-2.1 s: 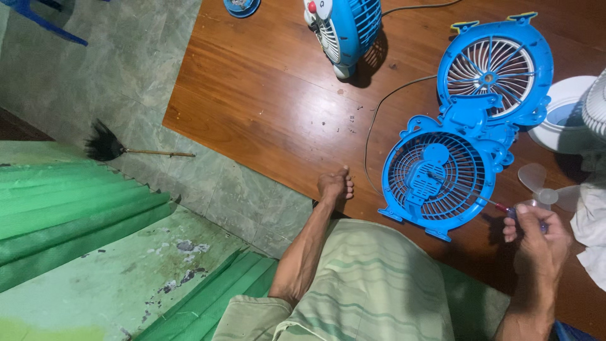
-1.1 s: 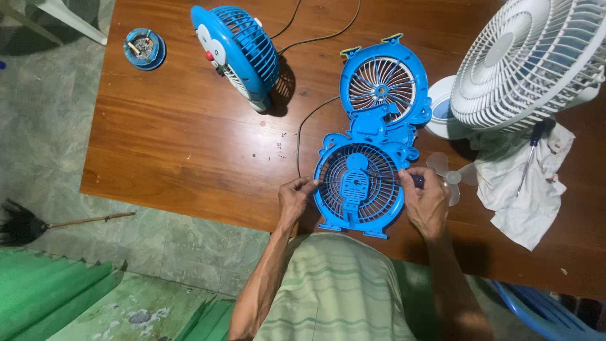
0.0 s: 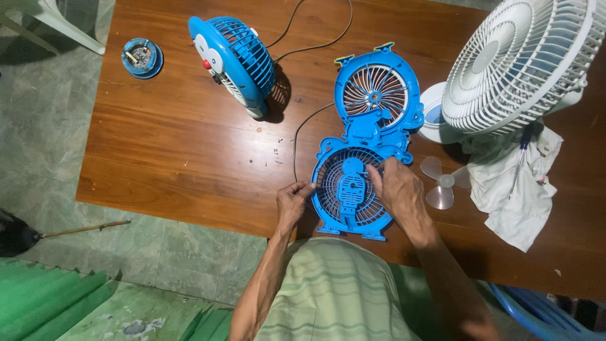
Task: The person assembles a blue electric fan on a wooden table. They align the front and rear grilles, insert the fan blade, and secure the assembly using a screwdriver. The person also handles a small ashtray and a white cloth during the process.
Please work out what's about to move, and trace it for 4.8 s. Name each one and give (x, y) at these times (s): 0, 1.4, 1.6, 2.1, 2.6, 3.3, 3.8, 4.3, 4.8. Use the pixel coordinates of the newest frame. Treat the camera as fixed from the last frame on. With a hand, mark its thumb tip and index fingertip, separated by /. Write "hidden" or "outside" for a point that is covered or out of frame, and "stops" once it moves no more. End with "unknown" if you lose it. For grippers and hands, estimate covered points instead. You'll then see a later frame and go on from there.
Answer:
right hand: (368, 170)/(386, 171) (371, 170)/(382, 167) (382, 157)/(397, 159) (376, 163)/(391, 161) (379, 166)/(389, 165) (380, 162)/(394, 163) (380, 161)/(398, 159) (379, 163)/(390, 161) (378, 164)/(390, 159)

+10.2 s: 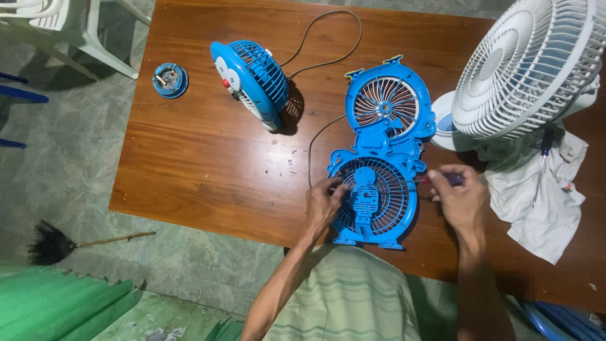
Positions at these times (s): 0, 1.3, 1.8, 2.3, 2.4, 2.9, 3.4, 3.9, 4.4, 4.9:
screwdriver with purple and red handle: (421, 181) (431, 191) (429, 191) (429, 190) (432, 189) (437, 195) (410, 203) (407, 210) (400, 227) (380, 233)
left hand: (345, 185)/(340, 179) (369, 173)/(361, 165) (373, 171)/(365, 166) (368, 175)/(360, 172) (370, 175)/(358, 171) (309, 190)/(310, 192) (299, 219)/(297, 221) (298, 217)/(298, 217) (311, 212)/(312, 211) (326, 206)/(328, 222)
right hand: (433, 172)/(440, 169) (462, 175)/(451, 184) (463, 178)/(452, 184) (463, 178)/(452, 184) (465, 178)/(455, 184) (469, 183)/(461, 190) (434, 190)/(428, 197) (432, 199)/(428, 204) (407, 216)/(416, 221) (377, 227)/(390, 228)

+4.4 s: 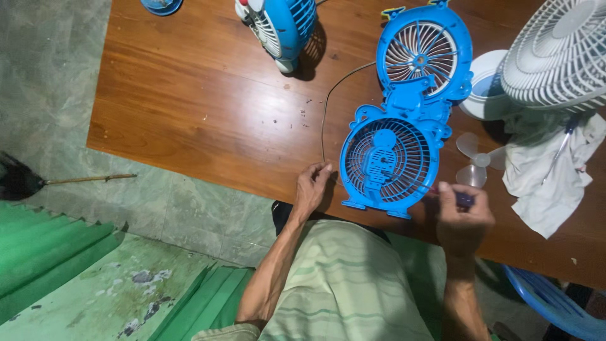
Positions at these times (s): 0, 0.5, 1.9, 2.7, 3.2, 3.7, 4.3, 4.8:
screwdriver with purple and red handle: (436, 194) (413, 199) (384, 199) (378, 199) (378, 198) (379, 196) (378, 194) (385, 195)
left hand: (328, 168)/(326, 166) (346, 163)/(344, 180) (341, 159)/(341, 176) stops
right hand: (447, 183)/(454, 189) (411, 192)/(425, 195) (380, 202)/(399, 208) (378, 198)/(388, 202) (381, 198)/(388, 203) (382, 199)/(389, 201) (378, 199)/(385, 200) (378, 196)/(393, 198)

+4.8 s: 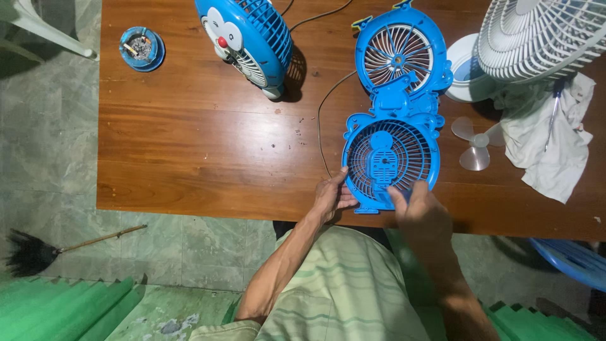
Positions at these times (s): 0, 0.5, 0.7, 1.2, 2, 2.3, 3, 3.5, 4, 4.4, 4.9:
screwdriver with purple and red handle: (398, 193) (397, 197) (396, 193) (396, 198) (397, 199) (397, 200) (417, 198) (441, 199) (423, 187) (437, 183) (448, 188)
left hand: (344, 168)/(353, 182) (343, 168)/(352, 182) (343, 168)/(351, 181) (343, 169)/(350, 184) (342, 169)/(350, 185) (342, 170)/(350, 185) (344, 173)/(343, 185) (346, 173)/(353, 181) (337, 179)/(341, 184) (315, 178)/(317, 184) (322, 177)/(324, 184)
right hand: (391, 196)/(406, 195) (398, 195)/(404, 193) (395, 195)/(404, 189) (397, 198)/(407, 196) (400, 196)/(406, 193) (399, 198)/(404, 193) (421, 198)/(429, 192) (458, 199)/(462, 194) (442, 184)/(445, 181) (458, 181)/(461, 180) (466, 189)/(472, 187)

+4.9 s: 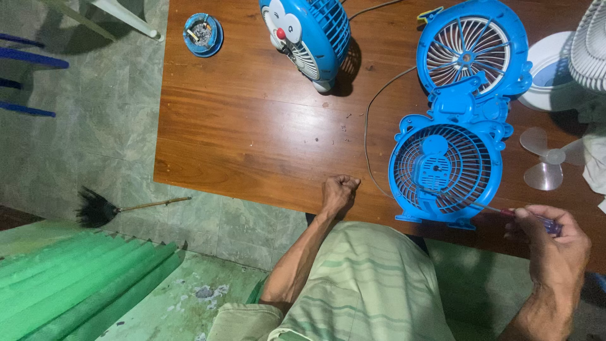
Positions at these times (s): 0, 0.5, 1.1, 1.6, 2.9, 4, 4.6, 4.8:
screwdriver with purple and red handle: (498, 210) (497, 214) (481, 218) (449, 215) (445, 213) (440, 209) stops
left hand: (357, 179)/(358, 186) (343, 180)/(346, 184) (379, 176)/(376, 189) (383, 174)/(382, 186) stops
right hand: (521, 215)/(529, 214) (516, 213)/(525, 219) (485, 211)/(495, 215) (447, 210)/(465, 214) (443, 207)/(464, 208) (441, 204)/(457, 208) (440, 209)/(448, 207) (437, 206)/(454, 204)

